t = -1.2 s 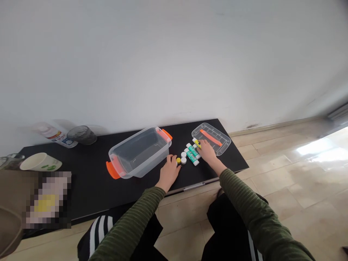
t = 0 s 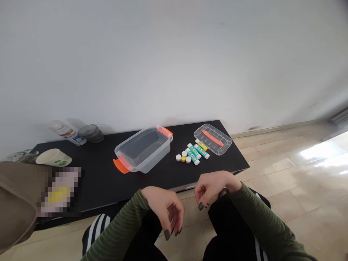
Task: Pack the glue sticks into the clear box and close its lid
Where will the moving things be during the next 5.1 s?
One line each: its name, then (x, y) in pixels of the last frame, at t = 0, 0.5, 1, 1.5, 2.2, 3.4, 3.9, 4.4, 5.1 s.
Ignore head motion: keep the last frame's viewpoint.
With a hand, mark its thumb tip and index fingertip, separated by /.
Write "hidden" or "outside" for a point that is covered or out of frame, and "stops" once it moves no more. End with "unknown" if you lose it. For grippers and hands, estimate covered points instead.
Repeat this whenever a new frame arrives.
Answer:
green glue stick: (202, 152) (202, 152) (202, 152) (202, 149) (187, 156) (174, 164) (178, 165) stops
yellow glue stick: (202, 146) (202, 146) (202, 146) (202, 146) (202, 146) (202, 146) (200, 143) (198, 144) (189, 155)
yellow glue stick cap: (183, 159) (183, 159) (183, 159) (183, 159) (183, 159) (183, 159) (183, 159) (183, 157) (179, 150)
left hand: (180, 204)/(175, 205) (170, 149)/(172, 170) (178, 161)/(180, 156) (179, 158)/(177, 154) (175, 154)/(175, 147) (177, 158)/(173, 152) (180, 156)/(179, 154) (183, 159)/(183, 158) (177, 150)/(178, 147)
right hand: (201, 203)/(203, 204) (201, 142)/(205, 161) (207, 151)/(207, 150) (206, 154)/(208, 153) (194, 161)/(191, 155) (198, 152)/(197, 152) (205, 147)/(204, 145) (202, 148)/(202, 147) (193, 158)/(189, 154)

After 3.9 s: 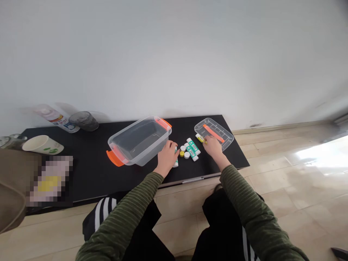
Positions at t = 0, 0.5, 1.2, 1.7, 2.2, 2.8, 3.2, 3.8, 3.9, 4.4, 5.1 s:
green glue stick: (194, 146) (194, 146) (194, 146) (194, 146) (194, 146) (194, 146) (192, 144) (186, 147) (180, 151) (182, 156) (191, 152)
yellow glue stick: (201, 138) (198, 139) (190, 151) (188, 152) (202, 142) (202, 143) stops
yellow glue stick cap: (182, 154) (182, 152) (178, 144) (178, 146) hidden hidden hidden hidden hidden hidden hidden
white glue stick cap: (186, 154) (186, 154) (186, 154) (186, 154) (186, 154) (188, 155) (179, 149) (171, 148) (170, 147) (173, 150) (186, 147)
left hand: (179, 151)/(178, 148) (181, 154)/(181, 152) (176, 145)/(177, 141) (178, 147)/(179, 144) (186, 157)/(188, 151) (188, 158)/(189, 154) (181, 153)/(181, 149) (171, 147)/(173, 146) (170, 147)/(172, 147) (172, 149)/(174, 145) (184, 149)/(184, 143)
right hand: (205, 143)/(204, 140) (203, 144)/(202, 142) (192, 154)/(189, 149) (191, 155)/(187, 150) (205, 147)/(205, 144) (204, 148)/(205, 145) (196, 146)/(197, 147) (192, 149)/(192, 145) (189, 153)/(188, 148) (187, 158)/(184, 151) (194, 159)/(194, 157)

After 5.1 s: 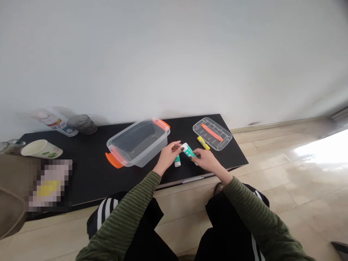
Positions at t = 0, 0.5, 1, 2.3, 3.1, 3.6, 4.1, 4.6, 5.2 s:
clear plastic box with orange latches: (138, 143) (138, 143) (138, 143) (138, 143) (144, 143) (151, 159) stops
green glue stick: (189, 152) (197, 146) (197, 150) stops
green glue stick: (191, 152) (191, 152) (188, 149) (177, 156) (173, 159) (152, 159) (147, 170) (143, 179) (143, 179)
white glue stick cap: hidden (182, 149) (182, 150) (168, 151) hidden hidden hidden hidden hidden
left hand: (183, 149)/(182, 143) (181, 151)/(182, 148) (182, 151)/(184, 149) (167, 151)/(167, 150) (120, 146)/(116, 138) (125, 170)/(123, 161) (122, 170)/(124, 165) (123, 169)/(123, 168) (124, 169)/(124, 168)
right hand: (193, 159)/(193, 157) (199, 150)/(201, 149) (189, 153)/(192, 151) (180, 161)/(177, 153) (174, 158)/(175, 162) (154, 166)/(157, 161) unknown

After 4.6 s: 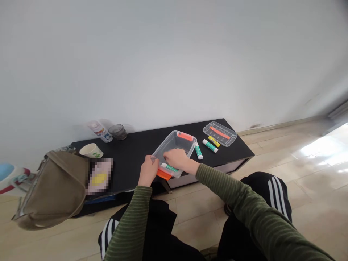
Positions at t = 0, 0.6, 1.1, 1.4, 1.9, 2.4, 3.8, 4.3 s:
clear plastic box with orange latches: (175, 154) (175, 153) (175, 154) (175, 154) (175, 154) (177, 153) (178, 154) (186, 150)
green glue stick: (198, 152) (197, 152) (176, 148) (171, 160) (174, 164) stops
green glue stick: (210, 146) (210, 146) (210, 146) (210, 146) (210, 146) (209, 145) (180, 155) (180, 155)
left hand: (156, 160)/(155, 160) (156, 160)/(156, 160) (156, 160)/(155, 160) (156, 161)/(155, 160) (156, 161)/(155, 160) (156, 160)/(156, 159) (158, 158)/(159, 156) (165, 147)/(166, 145)
right hand: (171, 159)/(168, 158) (197, 156)/(200, 154) (182, 152)/(181, 149) (176, 162)/(177, 160) (174, 152)/(172, 152) (211, 149)/(211, 145) (182, 146)/(179, 146) (215, 145)/(216, 143)

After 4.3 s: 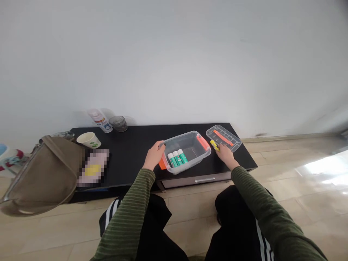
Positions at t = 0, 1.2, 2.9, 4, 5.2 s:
clear plastic box with orange latches: (185, 152) (184, 151) (193, 153) stops
clear lid with orange handle: (223, 138) (223, 138) (193, 148) stops
yellow glue stick: (215, 146) (197, 152) hidden hidden hidden
left hand: (164, 146)/(165, 144) (166, 143)/(169, 140) (174, 142)/(174, 143) (176, 151)/(176, 149) (176, 153)/(171, 155)
right hand: (217, 150)/(218, 148) (197, 142)/(196, 143) (205, 129)/(204, 132) unknown

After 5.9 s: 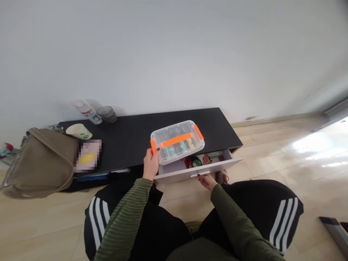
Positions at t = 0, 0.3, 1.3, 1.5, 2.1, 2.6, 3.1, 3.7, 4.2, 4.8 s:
clear plastic box with orange latches: (177, 145) (193, 160) (180, 171) (179, 168) hidden hidden hidden hidden (179, 175) (202, 171)
clear lid with orange handle: (177, 140) (193, 156) (180, 168) (179, 164) hidden hidden hidden hidden (179, 171) (202, 166)
white drawer with metal handle: (202, 179) (205, 186) (202, 181) (200, 176) (196, 157) (196, 157) (196, 157) (198, 165) (199, 186) (199, 191)
left hand: (159, 150)/(157, 154) (173, 164)/(171, 166) (170, 175)/(173, 173) (174, 173)/(177, 171) (188, 175)/(187, 176) (175, 151)/(170, 134) (177, 156)/(172, 144) (177, 173)/(177, 167) (182, 185)/(188, 194) (187, 197)/(190, 203)

